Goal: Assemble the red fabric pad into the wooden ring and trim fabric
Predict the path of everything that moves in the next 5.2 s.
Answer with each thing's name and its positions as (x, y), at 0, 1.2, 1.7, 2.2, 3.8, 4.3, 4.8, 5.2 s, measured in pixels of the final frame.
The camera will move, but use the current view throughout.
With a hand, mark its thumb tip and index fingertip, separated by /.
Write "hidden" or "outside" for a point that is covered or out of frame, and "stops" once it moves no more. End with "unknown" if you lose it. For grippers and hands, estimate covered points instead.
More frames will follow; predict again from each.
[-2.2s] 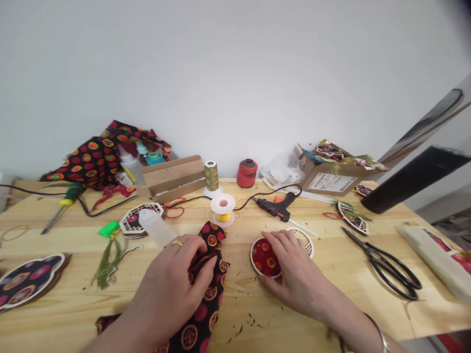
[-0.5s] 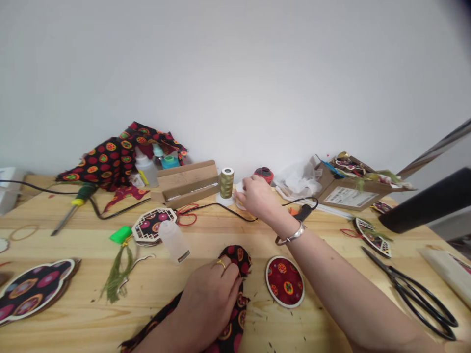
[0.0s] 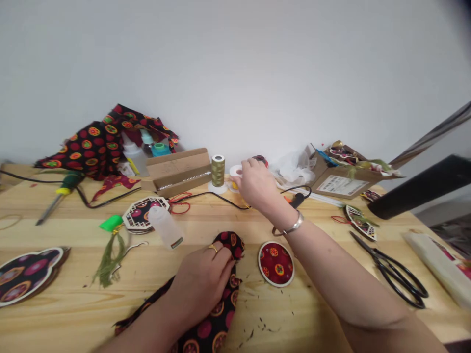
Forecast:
clear plastic glue bottle: (166, 227) (166, 227) (166, 227) (186, 212) (205, 189) stops
black patterned fabric piece: (217, 304) (215, 349) (215, 349) (215, 349) (215, 349) (170, 343) (209, 294) (201, 300)
left hand: (229, 258)/(228, 267) (243, 277)/(237, 271) (175, 282)/(153, 312) (194, 223)/(186, 221) (172, 244)/(175, 220) (176, 258)/(181, 236) (197, 332)/(204, 290) (165, 321)/(173, 291)
right hand: (233, 176)/(241, 172) (294, 263)/(286, 268) (282, 279)/(298, 309) (280, 284)/(298, 314) unknown

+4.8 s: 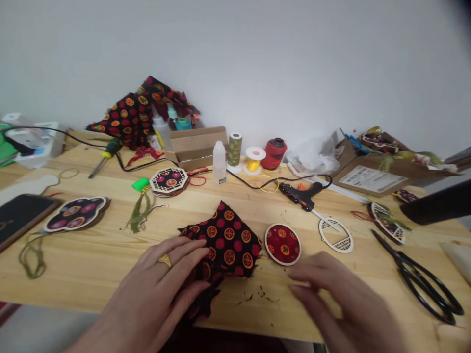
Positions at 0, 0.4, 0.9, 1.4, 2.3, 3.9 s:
black patterned fabric piece: (215, 253) (208, 258) (201, 255) (210, 268) (211, 270) (192, 283)
red fabric pad in wooden ring: (283, 244) (283, 244) (283, 244) (283, 244) (283, 241) (229, 268)
left hand: (202, 278)/(211, 247) (177, 267)/(185, 246) unknown

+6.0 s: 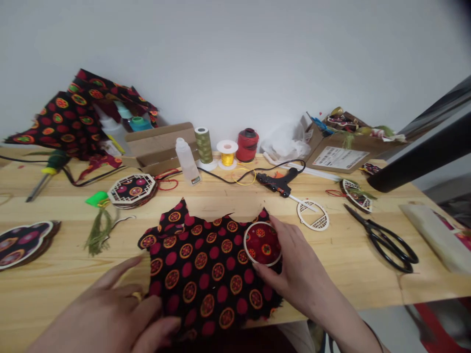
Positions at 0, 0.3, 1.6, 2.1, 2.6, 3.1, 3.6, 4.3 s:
black patterned fabric piece: hidden (203, 281) (204, 267) stops
red fabric pad in wooden ring: (263, 244) (262, 244) (261, 239) (255, 240) stops
right hand: (260, 258)/(266, 217) (260, 256)/(266, 216) (259, 251)/(270, 206) (252, 254)/(260, 211) (253, 254)/(261, 211) (248, 265)/(259, 213) (294, 233)/(288, 229) (280, 266)/(277, 238)

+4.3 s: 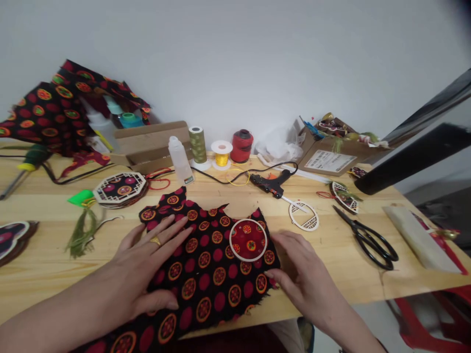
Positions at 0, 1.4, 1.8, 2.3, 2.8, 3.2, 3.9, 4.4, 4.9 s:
black patterned fabric piece: (193, 270) (166, 252) stops
left hand: (176, 289)/(189, 230) (230, 253)/(230, 210) (233, 255)/(232, 214) (234, 252)/(233, 215) stops
right hand: (272, 267)/(270, 238) (253, 252)/(253, 218) (253, 254)/(256, 220) (252, 255)/(254, 222) (252, 255)/(252, 223) (253, 255)/(251, 223) (253, 255)/(253, 221) (252, 256)/(260, 219) (283, 248)/(276, 230)

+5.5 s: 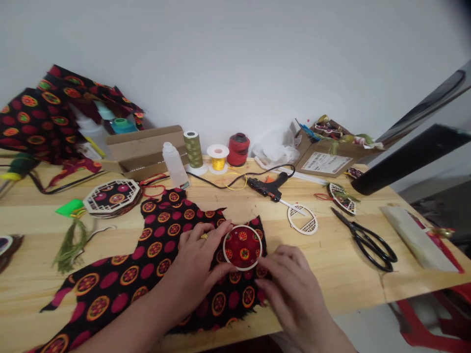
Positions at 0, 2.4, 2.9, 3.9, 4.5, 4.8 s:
right hand: (263, 277)/(255, 261) (243, 286)/(245, 298) (272, 265)/(269, 245) (252, 262)/(253, 228) stops

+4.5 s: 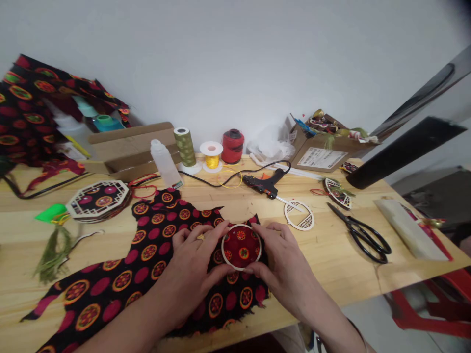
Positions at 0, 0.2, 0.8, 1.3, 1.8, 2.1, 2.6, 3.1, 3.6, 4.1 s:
black scissors: (360, 233) (360, 233) (360, 233) (360, 233) (360, 233) (360, 233) (366, 248) (372, 264) (332, 317) (340, 320)
left hand: (229, 258)/(230, 221) (230, 259)/(230, 222) (228, 254)/(231, 225) (231, 256)/(241, 221) (238, 259)/(239, 216) (238, 262)/(241, 216) (239, 257)/(244, 215) (238, 260)/(243, 218) (238, 258)/(244, 216) (240, 260)/(247, 217)
right hand: (251, 261)/(247, 227) (252, 261)/(248, 227) (252, 262)/(250, 225) (253, 261)/(249, 224) (252, 262)/(247, 224) (339, 233)/(340, 217) unknown

